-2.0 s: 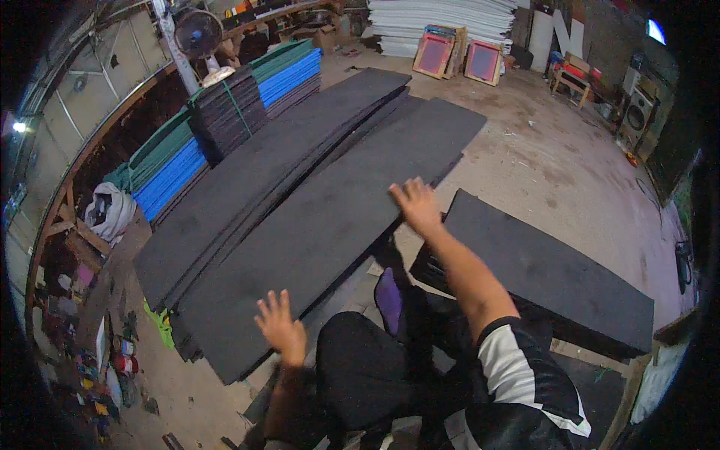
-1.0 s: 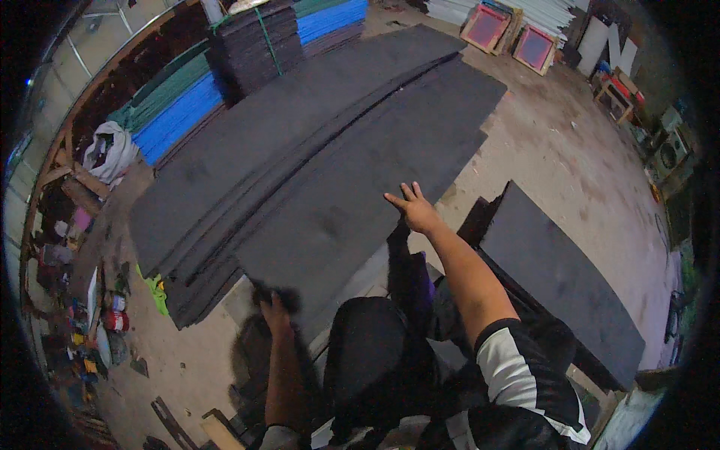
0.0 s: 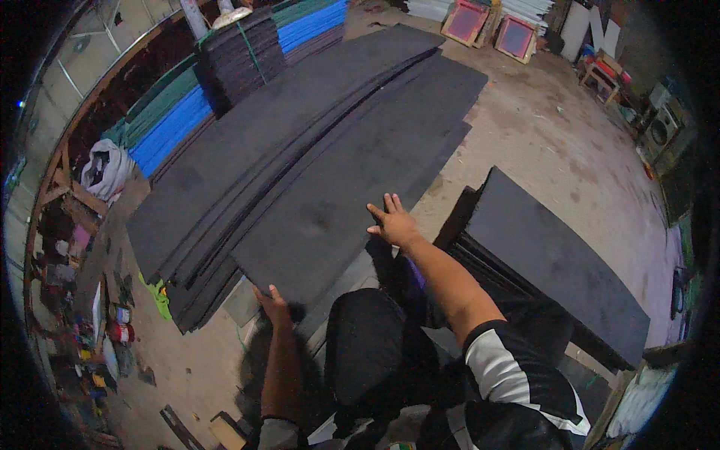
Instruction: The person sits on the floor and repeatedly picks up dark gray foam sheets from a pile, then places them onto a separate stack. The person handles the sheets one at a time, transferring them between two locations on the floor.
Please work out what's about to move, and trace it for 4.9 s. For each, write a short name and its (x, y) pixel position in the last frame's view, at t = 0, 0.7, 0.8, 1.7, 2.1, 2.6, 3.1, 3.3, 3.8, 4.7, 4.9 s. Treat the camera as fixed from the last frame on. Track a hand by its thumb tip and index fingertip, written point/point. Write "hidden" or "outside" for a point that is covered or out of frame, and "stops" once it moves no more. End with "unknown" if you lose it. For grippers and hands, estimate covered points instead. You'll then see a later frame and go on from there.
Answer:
dark gray foam sheet: (360, 174) (383, 164) (383, 164) (383, 164) (383, 164) (383, 164) (383, 164) hidden hidden hidden hidden
dark gray foam sheet: (557, 259) (557, 259) (557, 259) (553, 265) (543, 254) (470, 223) (385, 202) (361, 178) (353, 173) (352, 178) (354, 179)
left hand: (270, 285)/(252, 284) (442, 245)/(432, 218) (470, 251)/(466, 224) (491, 238)/(510, 225) (455, 253)/(489, 234) (377, 268)/(418, 238) (280, 322)/(283, 287) (285, 317)/(280, 283) (314, 281)/(291, 262) (262, 286)/(254, 283) (261, 282)/(248, 278)
right hand: (367, 233)/(368, 206) (490, 267)/(505, 230) (503, 278)/(519, 241) (561, 296)/(566, 278) (567, 308)/(581, 286) (574, 283)/(573, 263) (494, 188)/(484, 169) (458, 159)/(444, 141) (378, 227)/(360, 212) (384, 217)/(376, 194) (373, 225)/(376, 197)

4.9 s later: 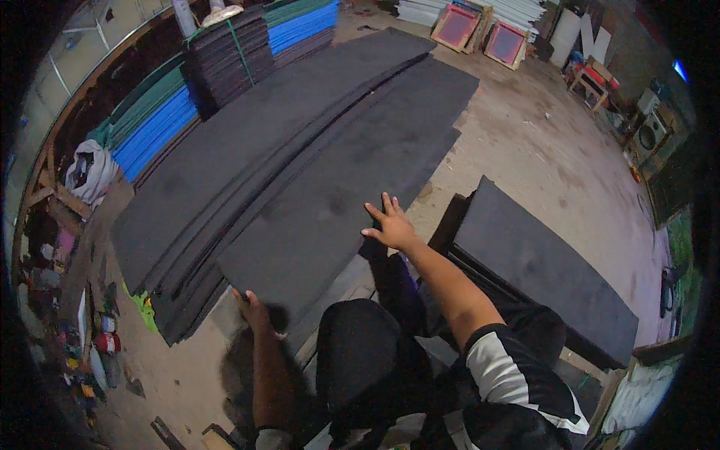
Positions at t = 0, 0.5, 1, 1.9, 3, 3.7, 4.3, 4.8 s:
dark gray foam sheet: (343, 186) (339, 184) (371, 168) (371, 168) (371, 168) hidden hidden hidden
dark gray foam sheet: (548, 264) (548, 264) (548, 264) (534, 266) (405, 205) (341, 181) (346, 187) (346, 184)
left hand: (248, 291)/(234, 287) (243, 289)/(223, 288) (387, 257)/(366, 228) (495, 260)/(507, 249) (287, 335)/(287, 305) (322, 295)/(310, 278) (263, 301)/(245, 299) (263, 301)/(244, 295)
right hand: (363, 233)/(366, 204) (354, 231)/(358, 202) (434, 256)/(444, 220) (532, 299)/(540, 279) (523, 217)/(523, 199) (368, 242)/(349, 226) (383, 224)/(363, 209) (360, 237)/(362, 210)

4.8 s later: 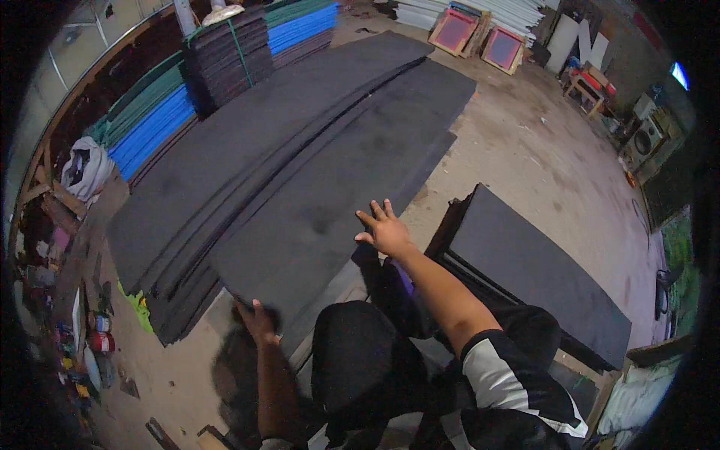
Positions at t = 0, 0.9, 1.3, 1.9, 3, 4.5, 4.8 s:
dark gray foam sheet: (343, 186) (358, 168) (358, 168) (358, 168) (358, 168) hidden hidden
dark gray foam sheet: (542, 270) (542, 270) (542, 270) (544, 287) (509, 236) (340, 183) (329, 197)
left hand: (259, 302)/(239, 295) (391, 250)/(371, 216) (479, 279)/(483, 249) (496, 289)/(511, 265) (429, 254)/(471, 233) (286, 302)/(258, 284) (242, 310)/(230, 306)
right hand: (357, 239)/(359, 212) (420, 254)/(426, 220) (501, 297)/(511, 265) (515, 297)/(517, 276) (564, 304)/(578, 284) (380, 205)/(367, 186) (378, 232)/(359, 218)

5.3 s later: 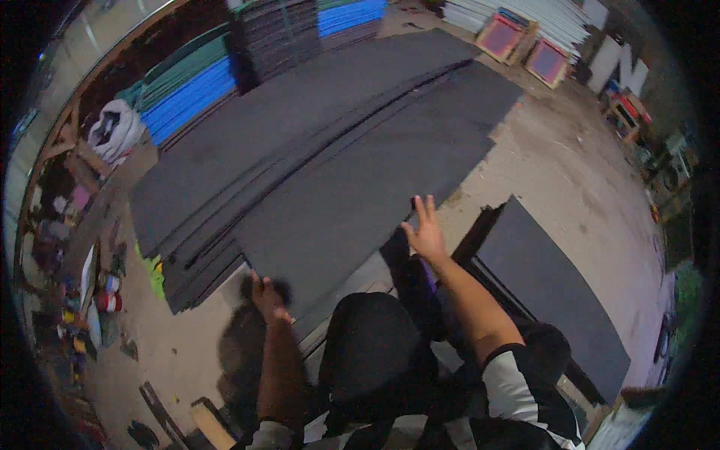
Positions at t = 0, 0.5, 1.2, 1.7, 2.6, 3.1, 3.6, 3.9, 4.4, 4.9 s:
dark gray foam sheet: (371, 180) (378, 171) (393, 157) (393, 157) (393, 157) (393, 157) (393, 157) (393, 157) hidden hidden
dark gray foam sheet: (557, 287) (557, 287) (557, 287) (557, 287) (559, 303) (549, 285) (507, 248) (454, 217) (383, 175) (370, 171)
left hand: (266, 276)/(257, 267) (265, 276)/(254, 265) (355, 245)/(332, 218) (498, 291)/(505, 265) (512, 291)/(528, 271) (506, 250)/(531, 241) (374, 258)/(414, 230) (278, 301)/(294, 266) (319, 293)/(311, 264) (270, 291)/(242, 279)
right hand: (406, 224)/(417, 196) (396, 228)/(414, 197) (423, 243)/(438, 210) (516, 314)/(532, 279) (528, 305)/(530, 287) (559, 351)/(572, 334) (575, 313)/(581, 298) (562, 251)/(565, 235) (450, 184)/(441, 162) (410, 214)/(391, 195)

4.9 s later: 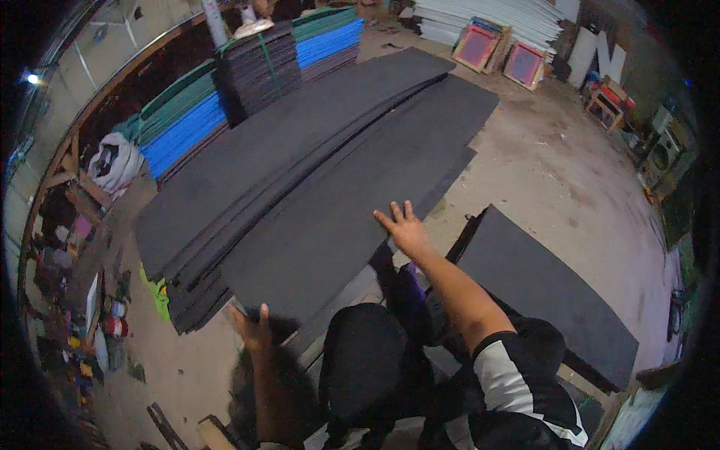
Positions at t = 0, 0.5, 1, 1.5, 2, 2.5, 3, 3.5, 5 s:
dark gray foam sheet: (354, 191) (358, 195) (355, 197) (359, 198) (377, 174) (377, 174) (377, 174) (377, 174) hidden
dark gray foam sheet: (551, 287) (551, 287) (551, 287) (551, 287) (551, 287) (551, 287) (550, 308) (554, 295) (362, 180)
left hand: (268, 308)/(241, 298) (263, 295)/(254, 287) (266, 294)/(254, 288) (276, 293)/(257, 288) (319, 271)/(285, 254) (489, 293)/(492, 265) (494, 309)/(504, 281) (491, 257)/(518, 245) (331, 292)/(320, 268)
right hand: (395, 228)/(375, 211) (388, 235)/(393, 210) (376, 231)/(392, 210) (385, 228)/(399, 206) (395, 245)/(407, 217) (515, 286)/(528, 263) (533, 335)/(542, 313) (552, 335)/(566, 316) (372, 252)/(359, 234)

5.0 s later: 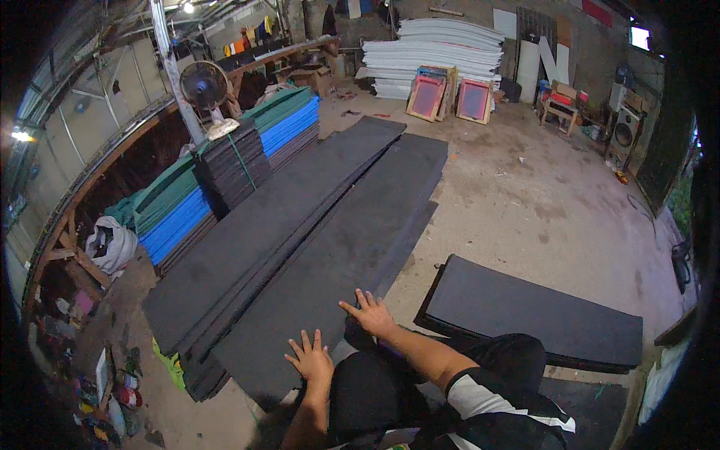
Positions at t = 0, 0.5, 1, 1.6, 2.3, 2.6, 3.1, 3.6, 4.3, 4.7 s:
dark gray foam sheet: (338, 253) (339, 253) (352, 250) (349, 247) (366, 240) stops
dark gray foam sheet: (534, 309) (534, 309) (534, 309) (534, 309) (534, 309) (534, 309) (543, 325) (546, 316) (466, 274) (387, 259)
left hand: (325, 351)/(312, 332) (252, 369)/(235, 362) (268, 357)/(251, 347) (266, 356)/(248, 346) (427, 314)/(420, 290) (473, 323)/(473, 300) (470, 336)/(472, 313) (472, 309)/(486, 293) (384, 313)/(410, 288) (273, 381)/(275, 350)
right hand: (356, 313)/(342, 300) (353, 314)/(350, 295) (353, 299)/(360, 279) (350, 300)/(357, 280) (427, 306)/(433, 279) (498, 319)/(507, 296) (511, 353)/(517, 326) (525, 332)/(531, 320) (552, 310)/(551, 294) (472, 252)/(465, 242)

